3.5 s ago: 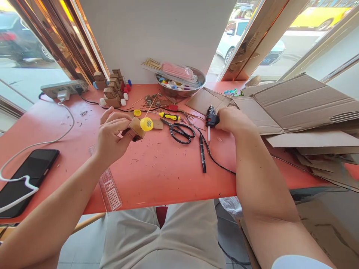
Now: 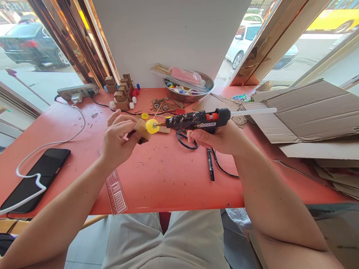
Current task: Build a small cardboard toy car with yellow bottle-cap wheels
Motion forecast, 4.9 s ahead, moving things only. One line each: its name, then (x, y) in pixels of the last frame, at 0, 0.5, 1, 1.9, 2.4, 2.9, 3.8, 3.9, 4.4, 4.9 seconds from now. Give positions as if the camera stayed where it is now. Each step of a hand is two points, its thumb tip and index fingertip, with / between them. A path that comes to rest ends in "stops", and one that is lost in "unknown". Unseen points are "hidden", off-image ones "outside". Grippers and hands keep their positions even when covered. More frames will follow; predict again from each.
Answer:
yellow bottle cap: (152, 126) (153, 127) (158, 141) (160, 143) (157, 145) (151, 150) (137, 146) (137, 146) hidden hidden
small cardboard car chassis with axle: (141, 131) (142, 131) (149, 142) (147, 142) (149, 141) (148, 140) (150, 146) stops
black hot glue gun: (199, 120) (193, 126) (219, 113) (218, 131) stops
left hand: (141, 127)/(136, 141) (141, 127)/(138, 142) (147, 139)/(149, 149) (137, 145)/(139, 136) (139, 140)/(141, 127) (142, 137)/(143, 126) (144, 149)/(150, 143) (143, 148)/(150, 143) (149, 146)/(152, 152) unknown
right hand: (179, 136)/(191, 139) (186, 144)/(186, 146) (208, 120)/(223, 115) (164, 151)/(153, 133) (167, 153)/(152, 136) (166, 157)/(149, 148) (164, 142)/(160, 147) (165, 142)/(161, 147) (164, 145)/(163, 150) (165, 146)/(163, 152)

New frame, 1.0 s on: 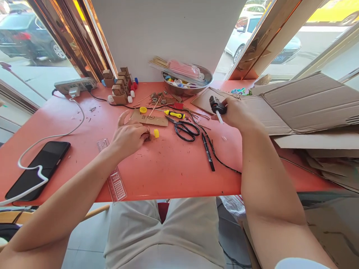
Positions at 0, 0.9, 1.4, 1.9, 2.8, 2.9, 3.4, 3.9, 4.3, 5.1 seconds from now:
yellow bottle cap: (156, 134) (159, 136) (156, 139) (150, 143) (136, 139) (136, 139) hidden hidden hidden hidden
yellow bottle cap: (143, 110) (143, 110) (143, 110) (143, 110) (143, 110) (143, 110) (143, 110) (143, 110) (143, 110) (159, 114)
black hot glue gun: (217, 106) (215, 123) stops
left hand: (146, 132)/(148, 142) (136, 139)/(138, 130) (137, 134)/(139, 121) (141, 130)/(142, 119) (142, 142)/(149, 137) (141, 141)/(148, 137) (147, 139)/(150, 145) unknown
right hand: (206, 114)/(221, 109) (162, 144)/(151, 126) (165, 146)/(150, 130) (164, 150)/(148, 141) (162, 135)/(159, 141) (163, 136)/(160, 141) (162, 138)/(161, 143) (163, 139)/(162, 145) (149, 116)/(146, 117) (153, 114)/(166, 114)

